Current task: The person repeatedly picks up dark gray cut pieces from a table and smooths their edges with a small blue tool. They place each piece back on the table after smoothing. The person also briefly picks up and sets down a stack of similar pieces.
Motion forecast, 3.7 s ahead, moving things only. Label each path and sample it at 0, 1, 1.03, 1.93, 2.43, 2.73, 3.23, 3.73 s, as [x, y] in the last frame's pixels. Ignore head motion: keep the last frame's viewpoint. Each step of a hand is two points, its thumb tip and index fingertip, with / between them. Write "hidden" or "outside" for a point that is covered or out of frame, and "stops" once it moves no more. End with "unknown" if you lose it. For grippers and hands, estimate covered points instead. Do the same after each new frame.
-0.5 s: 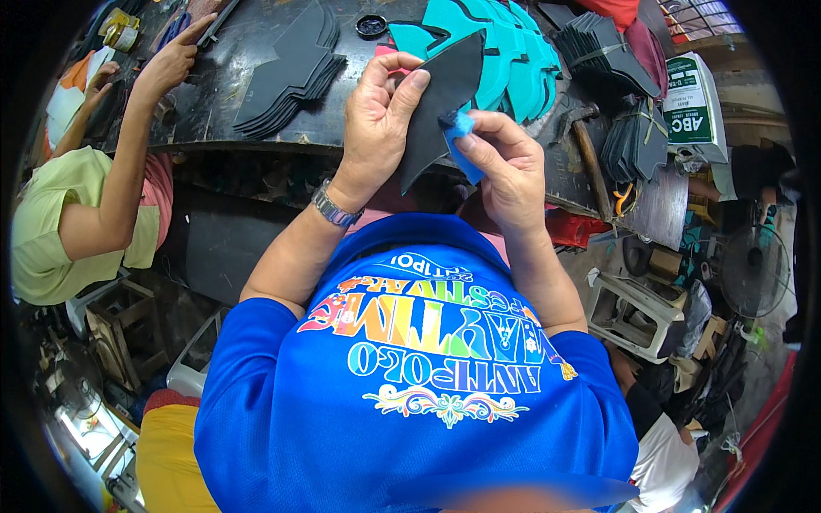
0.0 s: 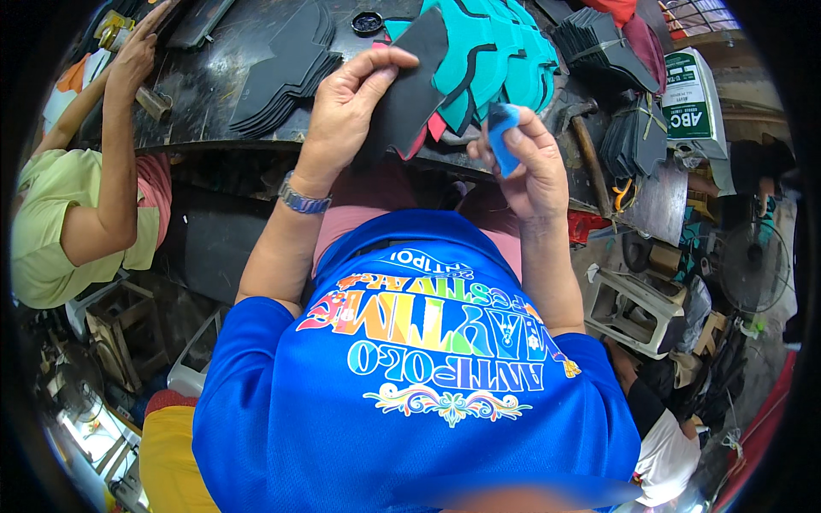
dark gray and teal cut piece: [405, 92] [443, 114] [442, 114] [423, 73] [410, 40] [441, 44] [427, 52] [427, 52]
small blue sponge tool: [503, 137] [496, 122] [503, 120] [449, 167] [477, 156] [477, 161] [472, 154] [389, 16]
dark gray cut piece: [280, 64] [280, 64] [280, 64] [280, 64] [280, 64] [280, 64] [280, 64] [290, 34]
left hand: [397, 70]/[409, 48] [432, 120]/[439, 76] [432, 120]/[438, 75] [416, 82]/[400, 35] [407, 28]/outside [429, 25]/[441, 20] [360, 24]/outside [310, 39]/[278, 24]
right hand: [512, 132]/[502, 115] [502, 133]/[509, 120] [506, 130]/[516, 118] [451, 174]/[454, 158] [479, 163]/[481, 145] [483, 167]/[487, 149] [476, 160]/[477, 143] [393, 20]/[396, 11]

